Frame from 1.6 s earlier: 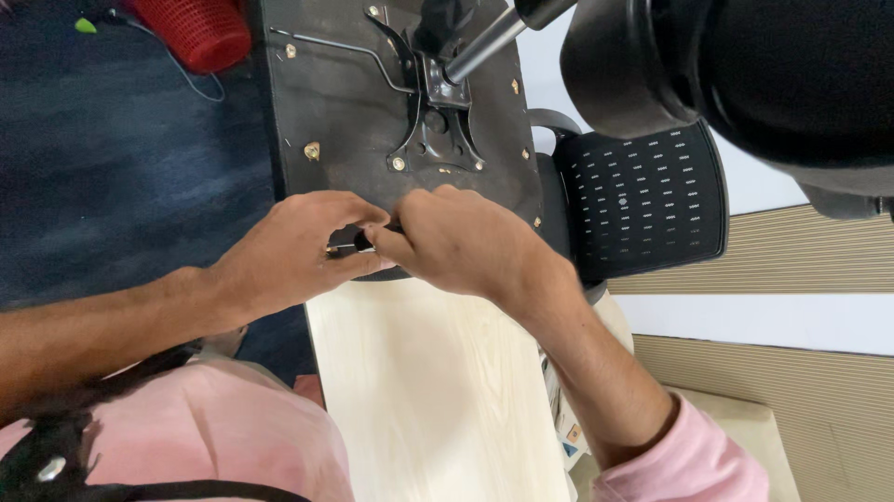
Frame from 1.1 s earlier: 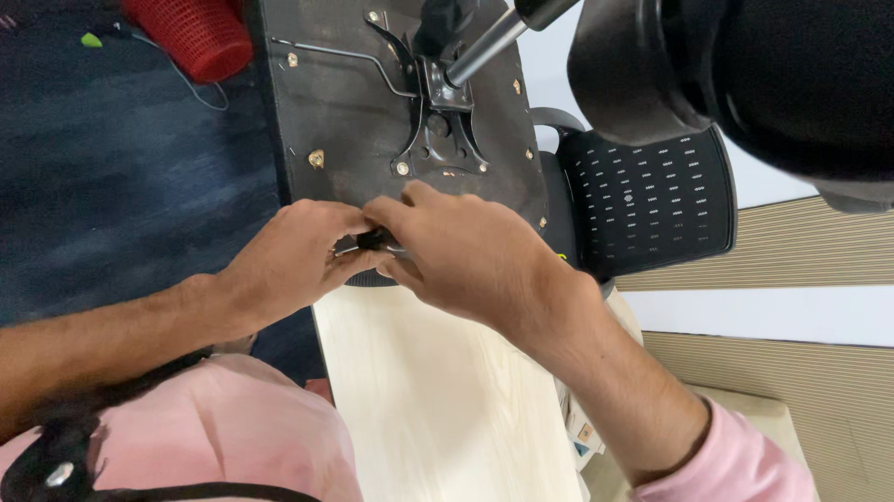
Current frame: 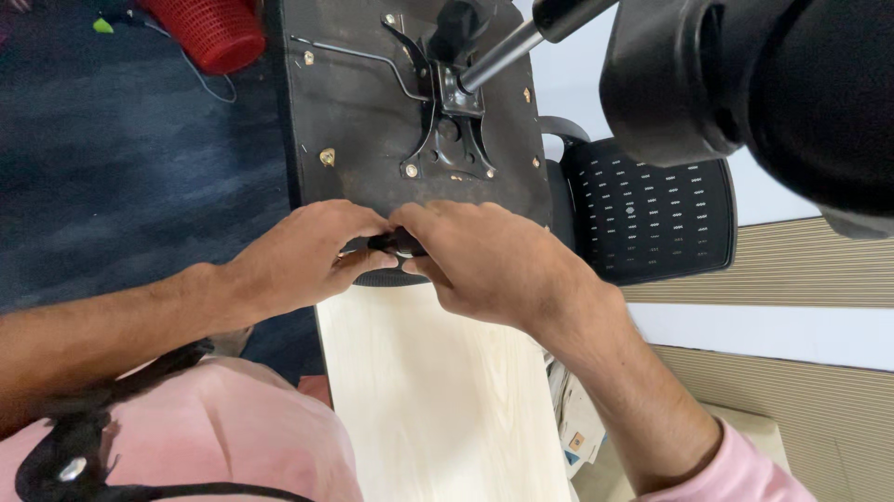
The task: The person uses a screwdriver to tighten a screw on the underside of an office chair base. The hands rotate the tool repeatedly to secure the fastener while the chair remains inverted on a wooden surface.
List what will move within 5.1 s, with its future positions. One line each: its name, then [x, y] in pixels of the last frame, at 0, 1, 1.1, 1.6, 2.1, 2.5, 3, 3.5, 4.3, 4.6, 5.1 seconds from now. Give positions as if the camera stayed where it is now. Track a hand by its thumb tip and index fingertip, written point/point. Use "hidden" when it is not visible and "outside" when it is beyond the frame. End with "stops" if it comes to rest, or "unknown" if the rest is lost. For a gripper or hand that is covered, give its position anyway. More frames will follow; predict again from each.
black-handled screwdriver: [393, 243] [383, 243] [382, 242] [383, 241] [389, 224] [388, 213] [386, 211] [404, 216] [403, 216] [410, 212] [413, 217]
left hand: [394, 261]/[394, 234] [394, 261]/[391, 241] [394, 262]/[387, 241] [390, 260]/[389, 238] [394, 268]/[362, 233] [402, 260]/[369, 222] [390, 252]/[366, 225] [392, 252]/[392, 221] [399, 247]/[399, 218] stops
right hand: [404, 262]/[407, 235] [386, 215]/[431, 254] [386, 226]/[424, 259] [384, 252]/[395, 233] [385, 241]/[406, 239] [396, 230]/[426, 219] [407, 222]/[438, 248] [404, 222]/[415, 208] [422, 213]/[397, 192] [417, 225]/[425, 190] [416, 227]/[403, 195]

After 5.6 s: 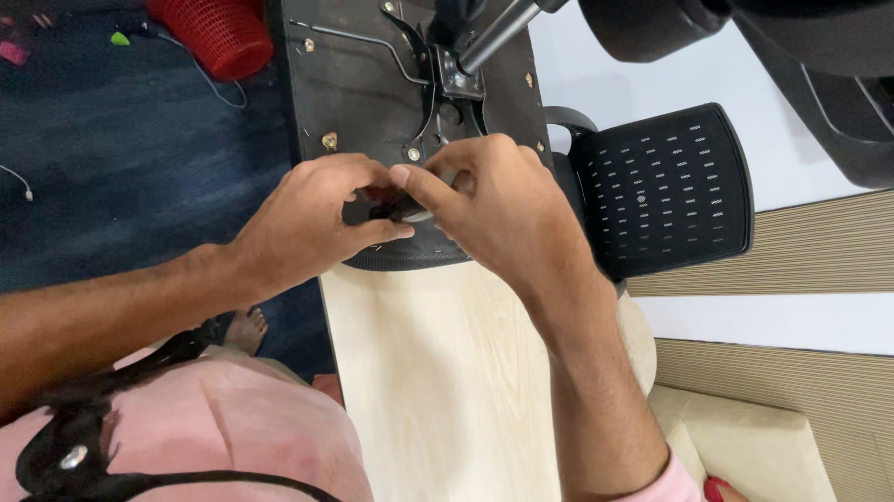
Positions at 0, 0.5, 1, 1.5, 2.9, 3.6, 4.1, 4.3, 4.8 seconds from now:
black-handled screwdriver: [404, 201] [401, 199] [405, 190] [401, 197] [403, 194] [393, 210] [396, 217] [398, 215] [396, 222]
left hand: [403, 232]/[395, 198] [410, 228]/[399, 208] [408, 222]/[408, 198] [408, 232]/[401, 211] [403, 229]/[402, 201] [410, 236]/[399, 213] [411, 239]/[403, 227] [402, 230]/[389, 227] [374, 241]/[363, 240]
right hand: [418, 186]/[443, 187] [410, 180]/[442, 163] [394, 190]/[416, 133] [408, 200]/[431, 162] [402, 200]/[410, 139] [409, 186]/[448, 211] [409, 225]/[401, 203] [408, 194]/[420, 200] [401, 195]/[422, 193]

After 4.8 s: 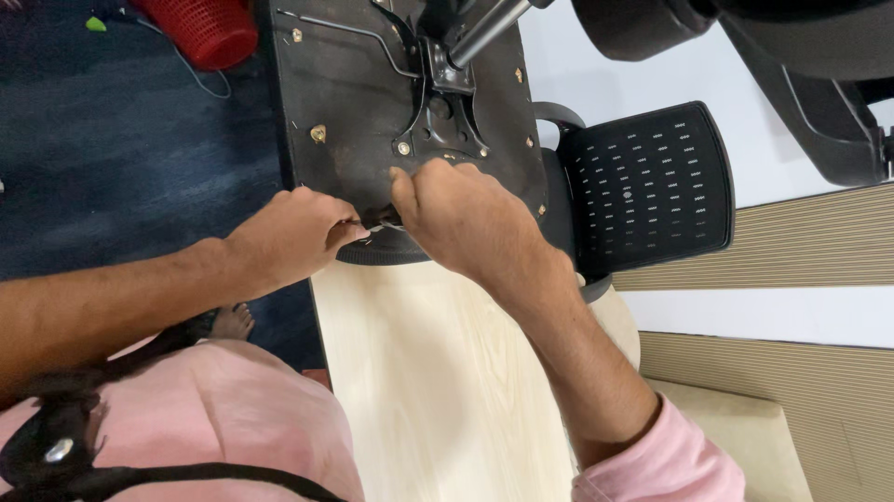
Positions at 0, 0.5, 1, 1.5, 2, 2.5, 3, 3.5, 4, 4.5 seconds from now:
black-handled screwdriver: [388, 216] [384, 217] [378, 211] [375, 212] [380, 208] [385, 209] [374, 207] [377, 197] [360, 179] [377, 175]
left hand: [366, 235]/[354, 233] [359, 234]/[343, 240] [360, 230]/[338, 238] [361, 227]/[341, 236] [359, 226]/[338, 237] [359, 228]/[349, 230] [355, 225]/[347, 226] [362, 225]/[347, 216] [372, 204]/[378, 177] [375, 209]/[379, 179]
right hand: [394, 189]/[415, 187] [398, 237]/[399, 200] [381, 217]/[410, 218] [409, 225]/[386, 185] [386, 217]/[422, 209] [408, 178]/[444, 237] [411, 205]/[384, 183] [390, 189]/[424, 190] [337, 193]/[340, 152] [377, 175]/[364, 135]

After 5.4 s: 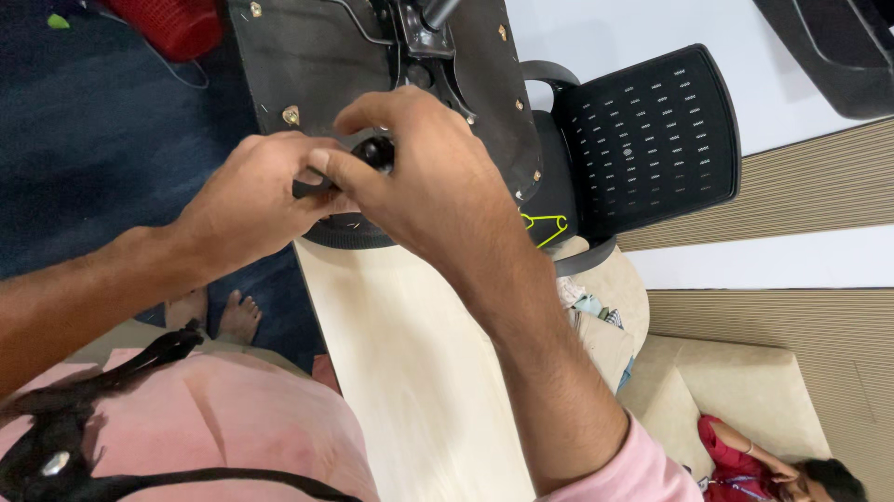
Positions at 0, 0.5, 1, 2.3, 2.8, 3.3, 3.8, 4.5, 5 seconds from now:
black-handled screwdriver: [360, 163] [362, 185] [358, 150] [369, 176] [366, 168] [367, 178] [370, 179] [359, 172] [362, 178]
left hand: [365, 202]/[360, 177] [363, 219]/[350, 182] [366, 195]/[351, 155] [381, 209]/[380, 181] [364, 205]/[368, 180] [373, 204]/[372, 182] [372, 206]/[370, 178] [370, 204]/[365, 193] [365, 204]/[364, 184]
right hand: [314, 151]/[347, 117] [358, 158]/[392, 128] [367, 161]/[360, 121] [334, 154]/[339, 90] [353, 173]/[333, 137] [386, 158]/[413, 153] [369, 148]/[387, 124] [370, 182]/[365, 145] [372, 172]/[413, 144]

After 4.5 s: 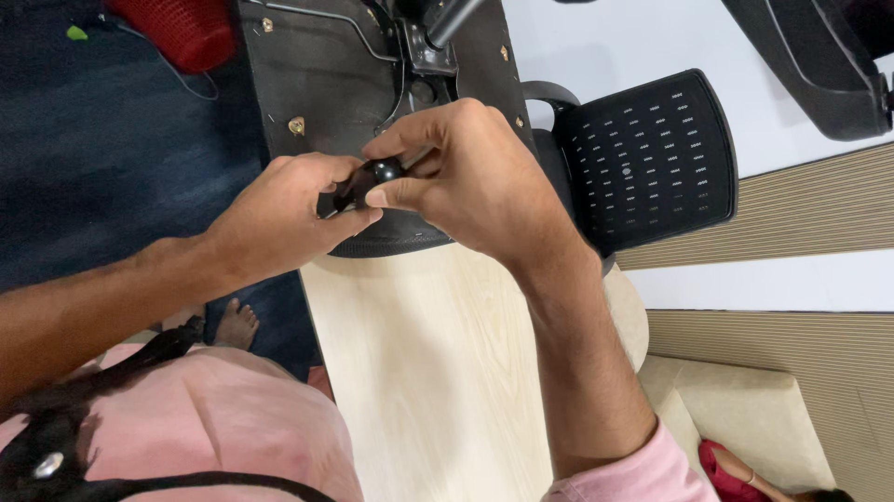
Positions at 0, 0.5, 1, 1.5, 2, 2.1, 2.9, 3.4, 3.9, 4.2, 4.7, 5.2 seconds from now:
black-handled screwdriver: [367, 183] [369, 188] [373, 192] [370, 199] [382, 209] [383, 205] [373, 204] [368, 206] [367, 204] [361, 198] [340, 208] [326, 195]
left hand: [377, 214]/[372, 203] [372, 214]/[371, 194] [346, 218]/[349, 208] [336, 234]/[343, 217] [350, 228]/[342, 227] [345, 222]/[342, 225] [345, 230]/[340, 226] [345, 225]/[336, 228] [342, 224]/[336, 226] [340, 220]/[336, 219] [336, 219]/[324, 221] [327, 211]/[315, 216]
right hand: [378, 193]/[374, 157] [380, 183]/[420, 156] [394, 202]/[394, 182] [379, 188]/[404, 193] [373, 212]/[409, 164] [383, 224]/[392, 159] [381, 202]/[411, 200] [365, 228]/[373, 175] [378, 217]/[410, 209] [373, 190]/[416, 203] [349, 182]/[389, 196] [319, 213]/[314, 173]

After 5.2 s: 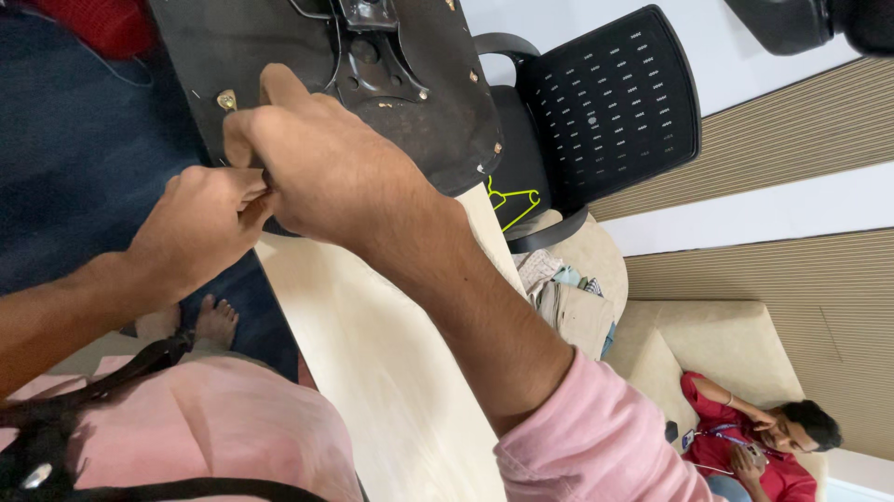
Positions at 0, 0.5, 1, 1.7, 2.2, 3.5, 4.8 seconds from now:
black-handled screwdriver: [268, 181] [304, 160] [317, 174] [289, 157] [306, 160] [310, 171] [336, 184]
left hand: [275, 198]/[264, 205] [295, 207]/[280, 195] [283, 205]/[280, 196] [302, 196]/[292, 182] [316, 202]/[313, 169] [313, 209]/[305, 172] [336, 218]/[335, 163]
right hand: [255, 200]/[246, 158] [305, 162]/[309, 123] [298, 120]/[348, 127] [273, 153]/[287, 100] [318, 152]/[321, 116] [300, 153]/[340, 136] [335, 174]/[343, 158]

